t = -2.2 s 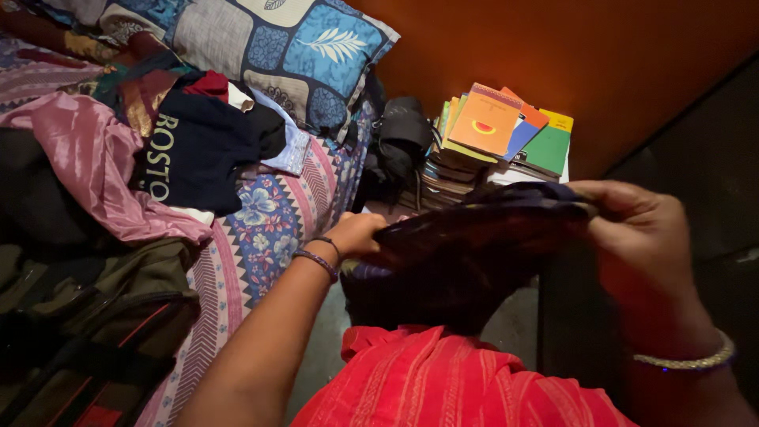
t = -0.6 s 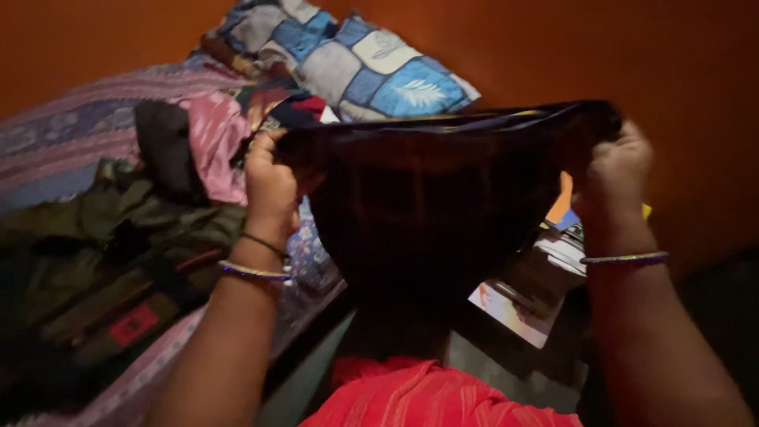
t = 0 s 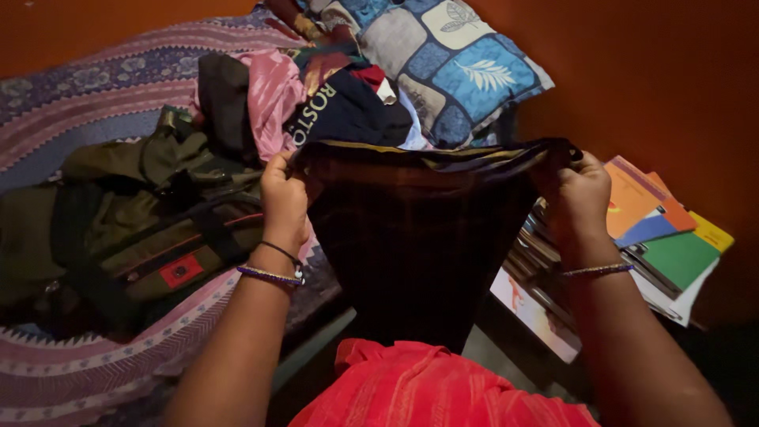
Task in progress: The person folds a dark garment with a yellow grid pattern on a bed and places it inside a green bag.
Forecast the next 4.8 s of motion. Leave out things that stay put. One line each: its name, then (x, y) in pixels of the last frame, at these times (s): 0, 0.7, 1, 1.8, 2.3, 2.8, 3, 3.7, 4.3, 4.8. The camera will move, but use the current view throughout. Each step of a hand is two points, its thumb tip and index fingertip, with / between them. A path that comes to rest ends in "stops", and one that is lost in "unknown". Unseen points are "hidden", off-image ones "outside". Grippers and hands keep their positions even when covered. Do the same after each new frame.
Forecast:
navy garment with yellow grid pattern: (421, 243) (340, 132) (331, 110) (341, 163) (344, 175) (341, 151) (341, 151) (361, 182) stops
left hand: (305, 177)/(306, 156) (200, 13)/(194, 2) (211, 15)/(205, 4) (241, 86)/(244, 94) (262, 101)/(256, 103) (279, 126)/(276, 119) (292, 169)/(283, 163) (334, 232)/(325, 236) (335, 229)/(337, 229) (332, 233)/(338, 226)
right hand: (547, 158)/(551, 156) outside outside (361, 55)/(362, 52) (354, 84)/(360, 80) (370, 128)/(376, 120) (388, 181)/(404, 170) (421, 213)/(438, 208) (416, 214)/(439, 204) (420, 205)/(428, 208)

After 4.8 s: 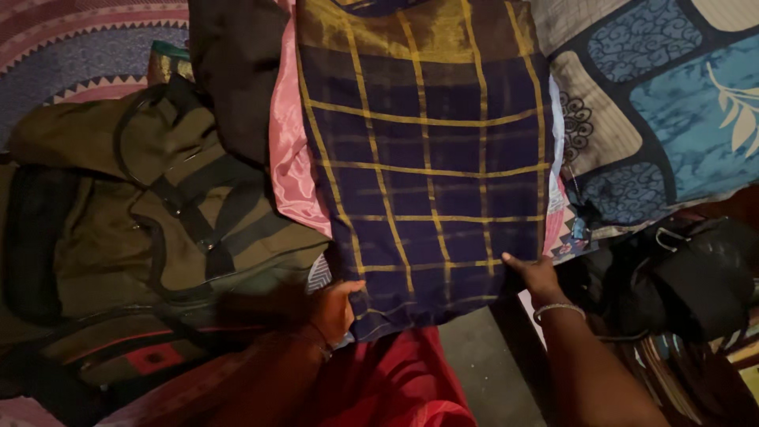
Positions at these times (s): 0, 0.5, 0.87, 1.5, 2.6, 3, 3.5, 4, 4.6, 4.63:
navy garment with yellow grid pattern: (429, 172) (425, 167) (423, 169) (426, 173) (478, 177) (551, 140) (540, 161) outside outside outside
left hand: (355, 294)/(367, 282) (359, 278)/(371, 273) (358, 269)/(375, 267) (357, 267)/(374, 261) (337, 153)/(372, 161) outside unknown
right hand: (505, 256)/(515, 250) (492, 258)/(505, 243) (488, 256)/(503, 248) (469, 273)/(481, 253) (641, 201)/(619, 180) unknown

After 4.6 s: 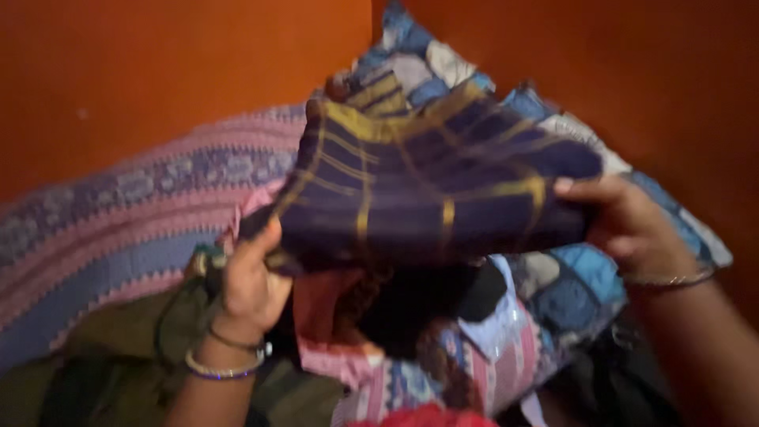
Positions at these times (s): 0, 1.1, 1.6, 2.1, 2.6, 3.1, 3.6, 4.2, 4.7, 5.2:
navy garment with yellow grid pattern: (436, 180) (420, 288) (421, 293) (411, 119) (425, 200) (426, 329) (407, 265) (410, 268) (407, 271) (408, 274)
left hand: (275, 223)/(298, 204) (329, 365)/(332, 370) (321, 364)/(319, 365) (280, 20)/(304, 17) (256, 156)/(284, 154) (233, 313)/(270, 293) (299, 185)/(322, 187) (360, 229)/(352, 219) (352, 308)/(351, 317) (413, 314)/(408, 335)
right hand: (564, 188)/(541, 167) (504, 375)/(497, 385) (508, 367)/(502, 372) (531, 37)/(508, 36) (582, 200)/(556, 185) (615, 383)/(591, 367) (523, 240)/(503, 242) (447, 252)/(455, 248) (477, 337)/(475, 343) (484, 333)/(474, 345)

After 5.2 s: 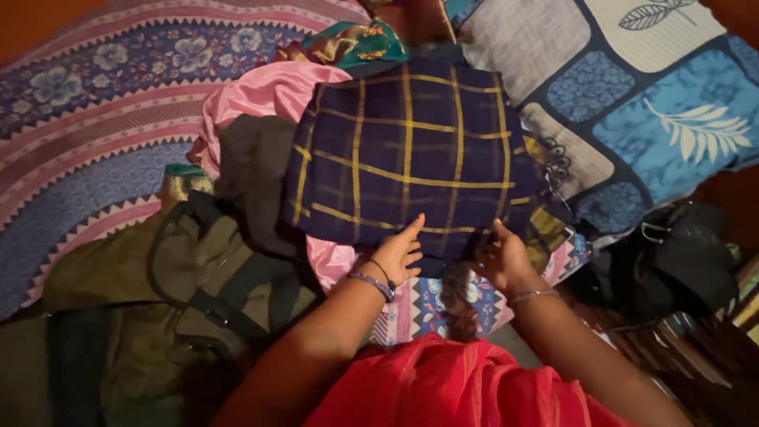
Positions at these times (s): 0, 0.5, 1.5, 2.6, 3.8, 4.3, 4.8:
navy garment with yellow grid pattern: (413, 164) (408, 162) (408, 178) (409, 174) (413, 193) (415, 160) outside
left hand: (420, 218)/(415, 233) (425, 233)/(437, 235) (455, 257)/(468, 253) (422, 248)/(418, 255) (352, 207)/(368, 193) (257, 64)/(273, 51) outside
right hand: (501, 225)/(488, 237) (515, 221)/(487, 218) (505, 202)/(488, 203) (529, 112)/(528, 116) (497, 242)/(469, 219) (560, 55)/(558, 48) unknown

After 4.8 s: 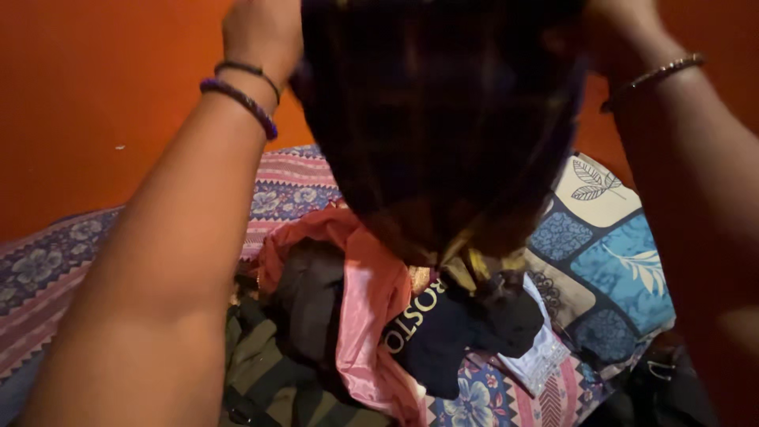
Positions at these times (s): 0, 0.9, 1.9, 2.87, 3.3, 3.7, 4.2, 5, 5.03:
navy garment with yellow grid pattern: (439, 125) (404, 166) (424, 298) (421, 315) (425, 312) (423, 307) (423, 302) (417, 282) (414, 279)
left hand: (285, 15)/(289, 9) (280, 112)/(283, 105) (355, 352)/(347, 351) (335, 335)/(349, 327) (362, 322)/(383, 326) (325, 310)/(347, 304) (318, 314)/(336, 306) (302, 269)/(313, 259) (291, 266)/(303, 255)

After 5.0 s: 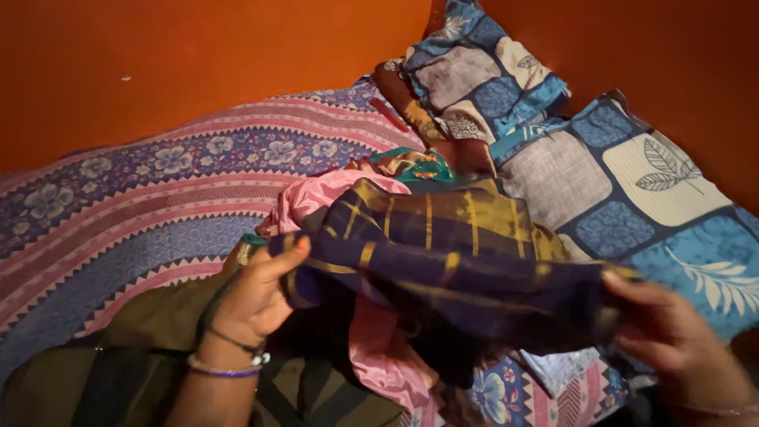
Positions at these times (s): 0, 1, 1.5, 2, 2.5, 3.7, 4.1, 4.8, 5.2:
navy garment with yellow grid pattern: (445, 267) outside (450, 220) (447, 288) (415, 234) (406, 237) (417, 237) (414, 234) (420, 232)
right hand: (613, 282)/(597, 274) outside (643, 239)/(609, 239) (632, 297)/(602, 301) (539, 164)/(521, 169) (498, 209)/(502, 219) (530, 227)/(555, 252) (513, 214)/(503, 228) (505, 214)/(496, 217)

